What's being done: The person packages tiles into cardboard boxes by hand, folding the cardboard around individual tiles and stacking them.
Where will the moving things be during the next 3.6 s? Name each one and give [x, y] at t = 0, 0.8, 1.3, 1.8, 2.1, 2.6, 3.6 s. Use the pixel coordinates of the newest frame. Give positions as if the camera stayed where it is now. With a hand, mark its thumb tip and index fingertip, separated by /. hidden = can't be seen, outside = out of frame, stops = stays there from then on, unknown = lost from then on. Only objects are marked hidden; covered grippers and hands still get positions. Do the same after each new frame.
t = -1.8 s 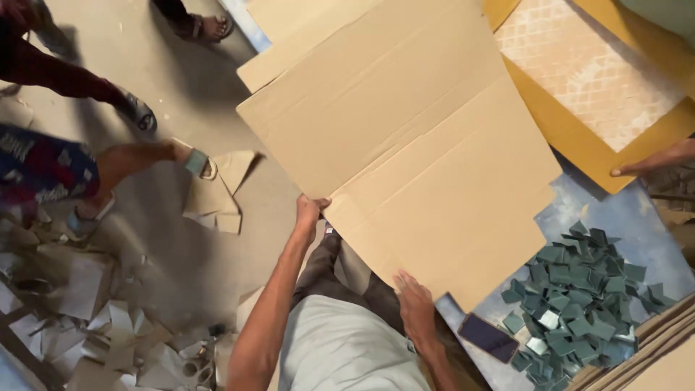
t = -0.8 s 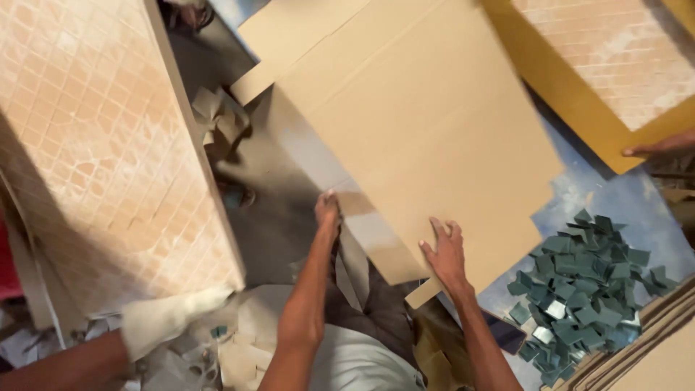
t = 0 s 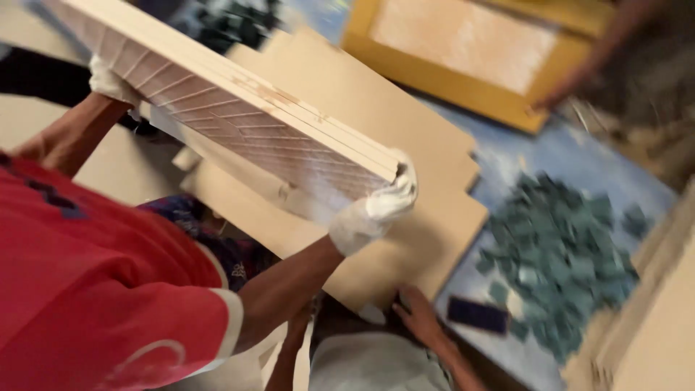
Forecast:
green plastic corner protector: hidden [518, 271] [483, 278] [456, 327] [437, 336] [432, 344] [358, 313]
green plastic corner protector: hidden hidden hidden [516, 293] [509, 292] [503, 297] [418, 284]
left hand: [311, 297]/[315, 300] [361, 325]/[353, 318] [424, 339]/[422, 326] [450, 323]/[451, 313] [427, 333]/[435, 325] [425, 353]/[434, 335] [355, 307]/[361, 296]
right hand: [397, 305]/[401, 284] [515, 272]/[516, 259] [489, 279]/[488, 283] [476, 324]/[467, 319] [504, 299]/[510, 281] [506, 293]/[506, 299] [421, 290]/[413, 286]

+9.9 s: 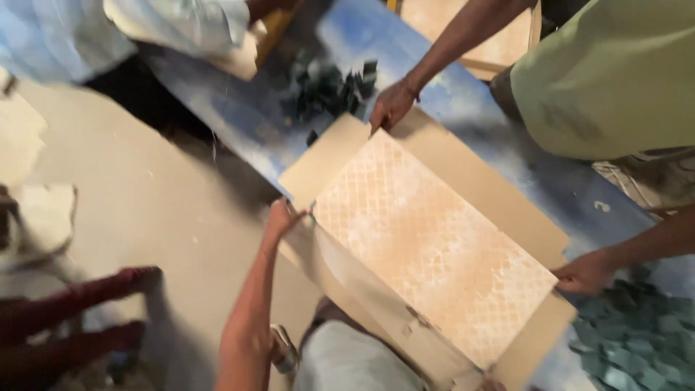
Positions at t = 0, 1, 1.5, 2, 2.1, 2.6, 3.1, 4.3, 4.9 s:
cardboard box blank with yellow outside: [426, 255] [402, 238] [398, 259] [405, 235] [405, 228] [412, 233] [432, 229] outside outside
left hand: [307, 205]/[287, 193] [312, 206]/[306, 191] [332, 210]/[331, 202] [326, 211]/[311, 218] [326, 212]/[309, 222] [327, 206]/[307, 203] [324, 196]/[325, 199] [430, 301]/[441, 263] [437, 298]/[424, 266]
right hand: [448, 376]/[457, 362] [485, 364]/[489, 359] unknown

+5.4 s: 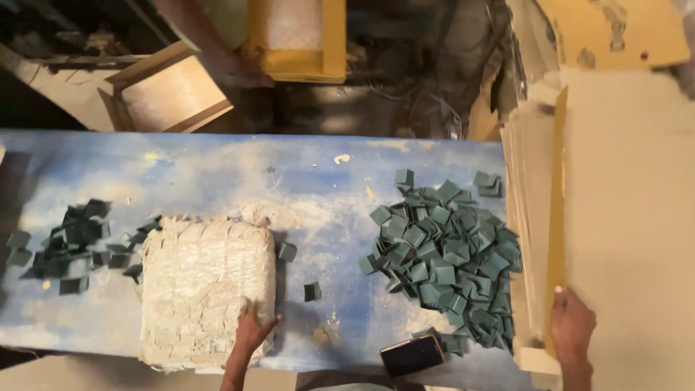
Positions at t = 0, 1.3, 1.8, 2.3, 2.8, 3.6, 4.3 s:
cardboard box blank with yellow outside: [624, 223] [213, 291] [240, 270] [215, 301] [219, 281] stops
green plastic corner protector: hidden hidden hidden hidden [428, 298] outside [386, 379]
green plastic corner protector: hidden hidden hidden hidden hidden [446, 303] [409, 350]
left hand: [285, 315]/[256, 298] outside [226, 359]/[212, 361] outside outside outside/[353, 384] [380, 382]/[381, 363]
right hand: [554, 293]/[557, 291] [257, 373]/[248, 341] [244, 336]/[240, 305] [301, 390]/[294, 367] [422, 300]/[420, 289] [440, 309]/[439, 306] [414, 359]/[408, 350]

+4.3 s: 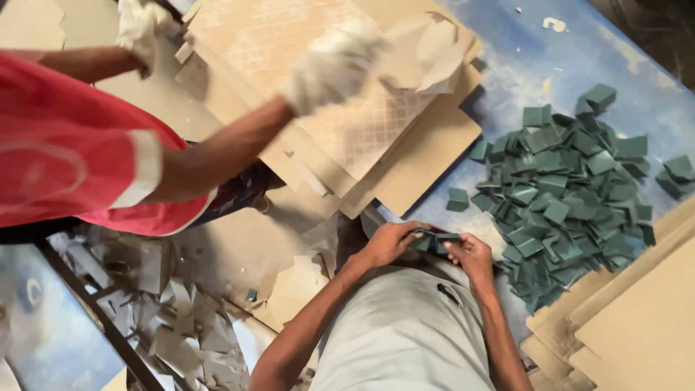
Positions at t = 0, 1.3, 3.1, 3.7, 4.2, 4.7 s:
green plastic corner protector: [422, 240] [174, 33] [204, 24] [197, 21] [194, 19] [199, 21]
green plastic corner protector: [446, 241] [377, 203] hidden [373, 187] [362, 175] [365, 173]
left hand: [417, 238]/[428, 228] [171, 28]/[174, 36] [209, 24]/[207, 33] [201, 16]/[196, 31] [197, 18]/[196, 37] [202, 19]/[201, 39]
right hand: [445, 250]/[446, 241] [381, 198]/[374, 190] [340, 285]/[346, 288] [376, 172]/[374, 186] [354, 173]/[356, 176] [360, 161]/[357, 175]

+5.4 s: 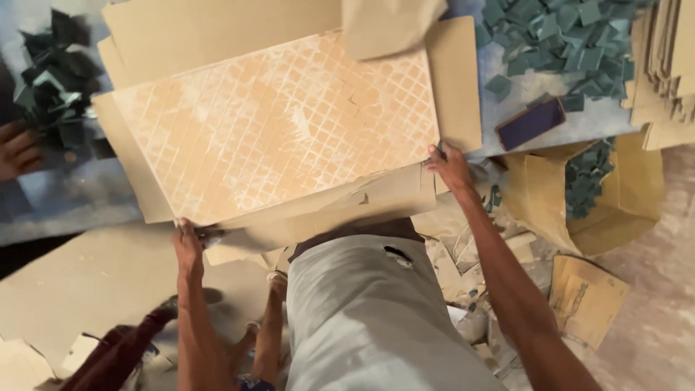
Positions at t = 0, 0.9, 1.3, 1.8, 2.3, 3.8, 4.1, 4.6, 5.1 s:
green plastic corner protector: [178, 224] [169, 205] [176, 199] [184, 193] [180, 207] stops
green plastic corner protector: [440, 150] [434, 155] [439, 147] [445, 137] [442, 136] [440, 142] stops
left hand: [185, 215]/[199, 225] [166, 192]/[182, 207] [203, 202]/[199, 197] [175, 190]/[185, 196] [188, 199]/[179, 205] [177, 210]/[180, 209] stops
right hand: [433, 143]/[433, 147] [426, 154]/[425, 159] [429, 150]/[426, 152] [438, 136]/[445, 130] [436, 134]/[438, 131] [439, 146]/[437, 143] [440, 148]/[436, 143] [439, 143]/[436, 137] [440, 140]/[438, 134]

